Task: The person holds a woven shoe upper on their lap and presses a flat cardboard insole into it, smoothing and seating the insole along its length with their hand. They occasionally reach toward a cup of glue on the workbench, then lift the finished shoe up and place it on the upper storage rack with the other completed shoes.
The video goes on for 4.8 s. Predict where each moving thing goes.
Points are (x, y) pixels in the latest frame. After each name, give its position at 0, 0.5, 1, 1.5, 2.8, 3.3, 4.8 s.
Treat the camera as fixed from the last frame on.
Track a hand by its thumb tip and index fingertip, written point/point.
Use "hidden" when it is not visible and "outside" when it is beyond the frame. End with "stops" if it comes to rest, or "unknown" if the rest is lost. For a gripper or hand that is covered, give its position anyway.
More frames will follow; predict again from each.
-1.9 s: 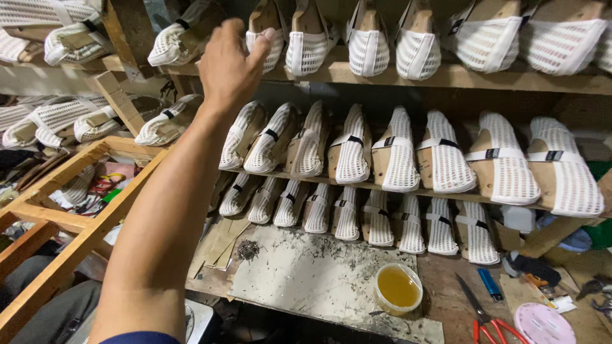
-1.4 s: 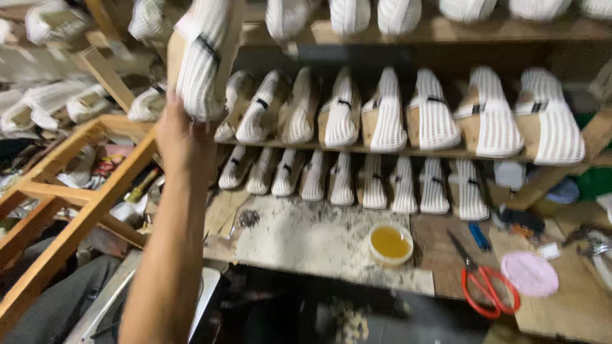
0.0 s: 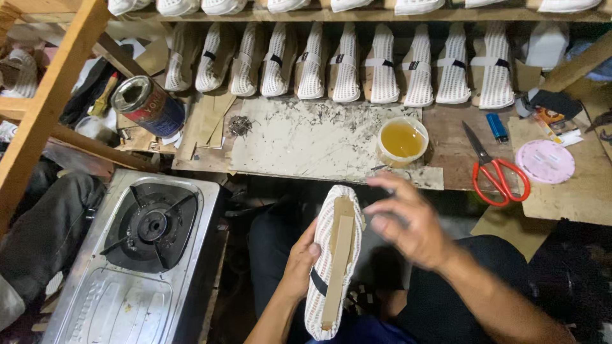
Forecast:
white woven shoe with cardboard insole: (334, 260) (345, 265) (342, 261) (324, 260) (342, 244) (340, 245) (320, 252)
left hand: (316, 245)/(324, 218) (330, 246)/(341, 218) (329, 237)/(338, 216) (305, 237)/(317, 220) (329, 228)/(331, 199) (328, 230)/(332, 202) (295, 222)/(313, 204)
right hand: (379, 224)/(374, 215) (362, 255)/(346, 233) (355, 265)/(342, 248) (390, 167)/(405, 136) (350, 269)/(337, 238) (350, 277)/(335, 259) (395, 157)/(408, 146)

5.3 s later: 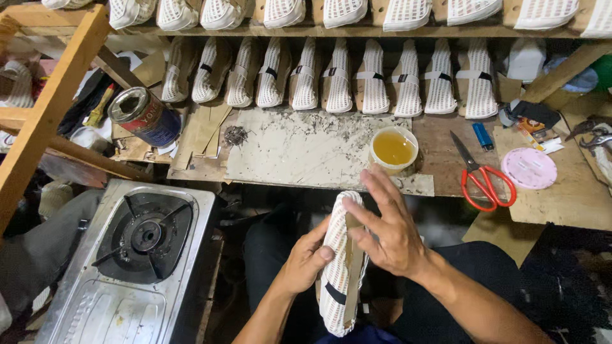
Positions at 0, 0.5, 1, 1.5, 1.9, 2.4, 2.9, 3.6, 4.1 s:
white woven shoe with cardboard insole: (342, 263) (340, 267) (339, 265) (304, 237) (325, 256) (336, 244) (343, 240) (348, 257) (341, 249)
left hand: (329, 251)/(339, 212) (331, 253)/(339, 215) (329, 252)/(336, 215) (271, 228)/(307, 213) (291, 248)/(317, 226) (310, 237)/(327, 216) (321, 233)/(338, 215) (323, 238)/(346, 232) (324, 239)/(334, 220)
right hand: (355, 230)/(347, 205) (353, 240)/(341, 224) (355, 224)/(347, 205) (381, 225)/(368, 195) (376, 170)/(389, 142) (379, 212)/(376, 216) (333, 293)/(320, 270) (335, 308)/(323, 289) (340, 303)/(327, 288)

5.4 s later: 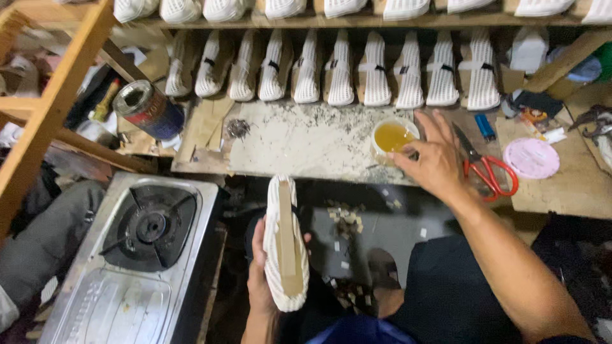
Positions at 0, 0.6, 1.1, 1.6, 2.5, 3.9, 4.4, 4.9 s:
white woven shoe with cardboard insole: (285, 243) (332, 222) (310, 226) (304, 234) (338, 217) (345, 226) (344, 232) (326, 233)
left hand: (261, 246)/(268, 213) (307, 226)/(322, 201) (282, 227)/(296, 200) (277, 226)/(291, 201) (317, 209)/(326, 190) (321, 233)/(334, 201) (321, 235)/(334, 204) (296, 228)/(317, 200)
right hand: (394, 158)/(406, 151) (332, 267)/(320, 237) (373, 201)/(372, 183) (387, 157)/(399, 151) (335, 272)/(326, 240) (358, 242)/(344, 223) (362, 224)/(357, 204) (371, 208)/(371, 192)

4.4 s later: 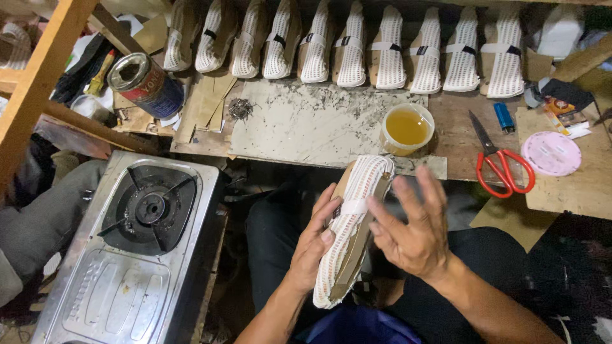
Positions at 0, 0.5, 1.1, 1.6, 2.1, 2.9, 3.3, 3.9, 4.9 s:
white woven shoe with cardboard insole: (352, 230) (332, 231) (322, 237) (340, 236) (333, 237) (324, 236) (330, 234) (328, 236) (333, 236)
left hand: (327, 234)/(341, 199) (301, 225)/(323, 193) (295, 227)/(317, 197) (314, 229)/(334, 200) (306, 230)/(328, 201) (293, 231)/(318, 198) (305, 237)/(323, 202) (300, 235)/(322, 201) (311, 230)/(330, 202)
right hand: (372, 224)/(368, 203) (382, 206)/(383, 189) (405, 149)/(415, 150) (368, 207)/(361, 182) (373, 196)/(369, 179) (390, 181)/(382, 176) (361, 202)/(358, 176) (376, 196)/(373, 175) (352, 225)/(345, 208)

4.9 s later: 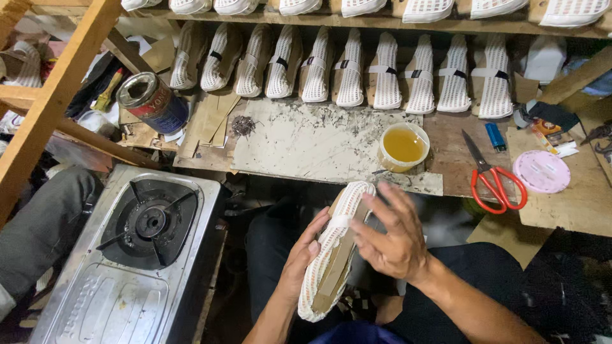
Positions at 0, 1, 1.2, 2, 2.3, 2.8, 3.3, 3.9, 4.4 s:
white woven shoe with cardboard insole: (335, 250) (331, 278) (340, 261) (336, 221) (336, 221) (319, 226) (324, 232) (338, 216) (334, 221)
left hand: (314, 244)/(331, 217) (280, 246)/(337, 246) (313, 262)/(339, 236) (319, 233)/(322, 197) (320, 234)/(322, 198) (293, 237)/(314, 204) (307, 240)/(313, 208) (321, 228)/(323, 195) (316, 227)/(324, 201)
right hand: (353, 239)/(347, 223) (381, 230)/(370, 196) (386, 170)/(398, 146) (339, 279)/(329, 242) (343, 278)/(334, 249) (370, 230)/(363, 217) (396, 161)/(408, 155) (342, 276)/(330, 251) (356, 270)/(347, 256)

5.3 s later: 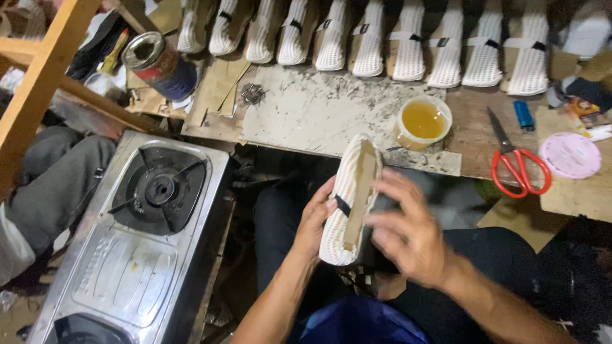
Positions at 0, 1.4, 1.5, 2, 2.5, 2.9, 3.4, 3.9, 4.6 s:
white woven shoe with cardboard insole: (350, 200) (356, 205) (355, 205) (349, 200) (351, 207) (351, 217) (330, 238) (337, 236) (330, 232)
left hand: (335, 203)/(343, 178) (338, 201)/(356, 184) (337, 200)/(355, 183) (332, 204)/(339, 178) (332, 227)/(333, 182) (329, 238)/(336, 190) (302, 241)/(327, 207) (311, 241)/(334, 206) (303, 232)/(325, 201)
right hand: (381, 230)/(372, 221) (353, 268)/(344, 249) (352, 269)/(342, 249) (358, 285)/(348, 261) (359, 270)/(348, 249) (363, 254)/(348, 230) (402, 146)/(424, 118) (385, 207)/(374, 186) (403, 147)/(420, 119)

